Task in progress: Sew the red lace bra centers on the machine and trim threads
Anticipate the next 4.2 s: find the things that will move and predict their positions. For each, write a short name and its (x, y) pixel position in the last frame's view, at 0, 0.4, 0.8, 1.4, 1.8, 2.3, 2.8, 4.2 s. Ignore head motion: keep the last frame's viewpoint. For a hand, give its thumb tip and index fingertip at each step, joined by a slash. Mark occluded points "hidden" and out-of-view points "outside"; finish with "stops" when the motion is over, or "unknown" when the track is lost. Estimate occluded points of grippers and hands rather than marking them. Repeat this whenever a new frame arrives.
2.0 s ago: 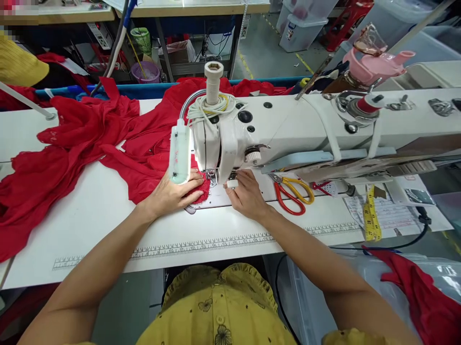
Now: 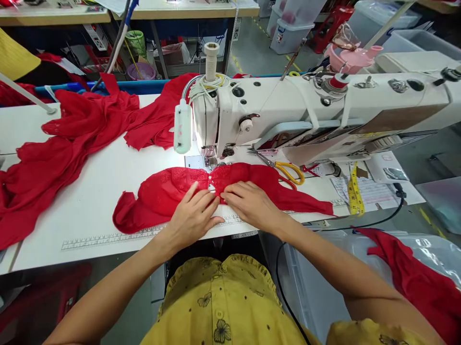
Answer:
left hand: (221, 221)/(220, 200) (225, 227)/(224, 207) (222, 223)/(225, 207) (223, 223)/(225, 208) (218, 222)/(226, 208) (206, 211)/(211, 206) (208, 206)/(206, 201) (201, 211)/(201, 187)
right hand: (230, 201)/(224, 199) (222, 197)/(223, 199) (223, 182)/(221, 182) (221, 197)/(221, 199) (223, 190)/(221, 177) (226, 207)/(220, 202) (225, 203)/(220, 200) (227, 211)/(218, 195)

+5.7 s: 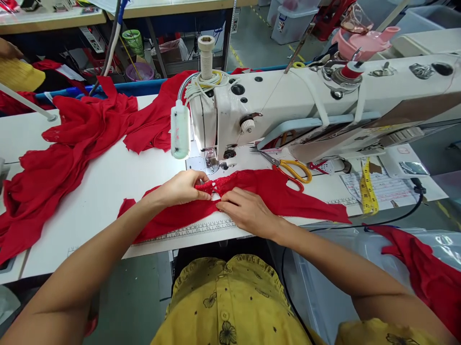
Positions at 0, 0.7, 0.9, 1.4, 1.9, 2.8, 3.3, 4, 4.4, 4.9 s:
red lace bra: (216, 192) (216, 192) (216, 192) (215, 192) (214, 191) (214, 191) (208, 209) (176, 226) (181, 230) (177, 230)
left hand: (213, 197)/(207, 191) (214, 193)/(203, 195) (217, 195)/(205, 196) (200, 186)/(199, 178) (210, 203)/(208, 182) (210, 199)/(206, 175) (190, 187)/(192, 190) (173, 207)/(173, 191) (188, 205)/(193, 204) (188, 203)/(193, 209)
right hand: (223, 207)/(219, 207) (222, 207)/(220, 208) (222, 206)/(219, 207) (227, 205)/(219, 206) (221, 205)/(217, 182) (230, 190)/(223, 174) (206, 239)/(206, 234) (191, 197)/(192, 204) (196, 203)/(199, 205) (195, 209)/(204, 210)

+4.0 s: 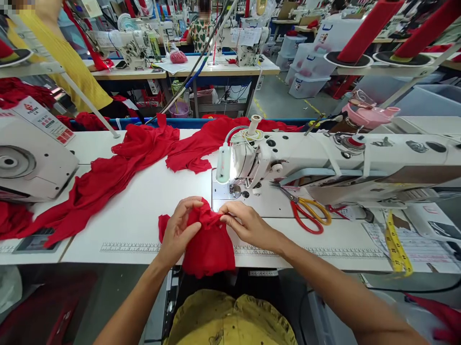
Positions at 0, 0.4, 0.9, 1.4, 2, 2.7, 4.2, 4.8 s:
red lace bra: (205, 238) (209, 242) (206, 241) (204, 243) (207, 239) (196, 221) (194, 204) (198, 209)
left hand: (205, 220)/(206, 207) (218, 220)/(220, 222) (218, 219)/(219, 226) (221, 228)/(220, 225) (213, 223)/(214, 221) (246, 242)/(244, 250) (223, 222)/(217, 217) (237, 230)/(232, 223)
right hand: (221, 215)/(220, 220) (226, 220)/(226, 223) (225, 225)/(230, 228) (224, 229)/(228, 231) (226, 224)/(227, 226) (230, 209)/(230, 212) (289, 187)/(289, 193) (270, 226)/(265, 223)

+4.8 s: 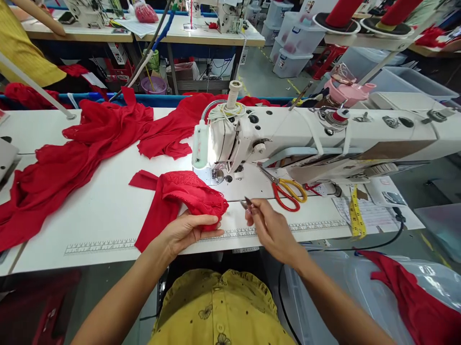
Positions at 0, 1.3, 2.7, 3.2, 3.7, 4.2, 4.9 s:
red lace bra: (176, 199) (181, 210) (181, 212) (181, 210) (182, 212) stops
pink-handled thread snips: (250, 205) (237, 227) (236, 226) (234, 223) (240, 226) stops
left hand: (219, 218)/(215, 210) (225, 216)/(216, 207) (224, 217)/(217, 209) (225, 219)/(217, 209) (227, 220)/(219, 210) stops
right hand: (252, 210)/(248, 207) (233, 227)/(234, 233) (232, 228)/(235, 226) (229, 226)/(233, 225) (235, 229)/(239, 227) (232, 229)/(238, 232) (237, 226)/(235, 226)

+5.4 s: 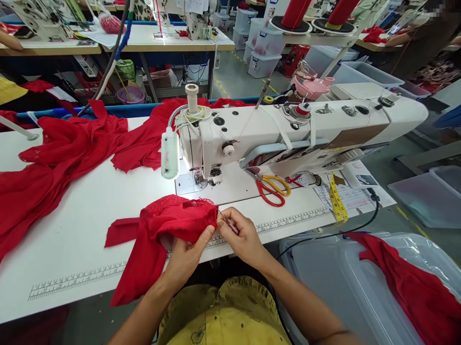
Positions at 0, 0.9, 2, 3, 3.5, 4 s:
pink-handled thread snips: (230, 224) (230, 235) (225, 234) (227, 233) (229, 226) (230, 233)
left hand: (214, 226)/(210, 217) (214, 229)/(206, 223) (212, 229)/(205, 227) (212, 228)/(205, 226) (214, 227)/(208, 217) (213, 225)/(203, 218)
right hand: (220, 223)/(223, 226) (227, 238)/(230, 241) (222, 237)/(228, 250) (223, 237)/(230, 246) (221, 225)/(221, 229) (228, 239)/(228, 237)

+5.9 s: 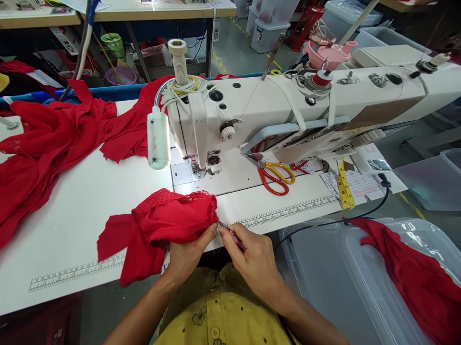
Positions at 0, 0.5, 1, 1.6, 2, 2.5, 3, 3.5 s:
pink-handled thread snips: (231, 233) (233, 225) (229, 216) (225, 227) (225, 227) (223, 228) (227, 223) (228, 210)
left hand: (217, 227)/(207, 222) (214, 221)/(208, 220) (210, 219)/(206, 210) (210, 218)/(204, 216) (211, 219)/(205, 221) (214, 222)/(206, 227) (214, 220)/(207, 223) (214, 224)/(209, 216)
right hand: (224, 231)/(231, 245) (223, 225)/(223, 216) (220, 218)/(222, 221) (223, 231)/(225, 235) (221, 230)/(224, 240) (222, 229)/(226, 244) (228, 226)/(230, 237) (218, 218)/(222, 225)

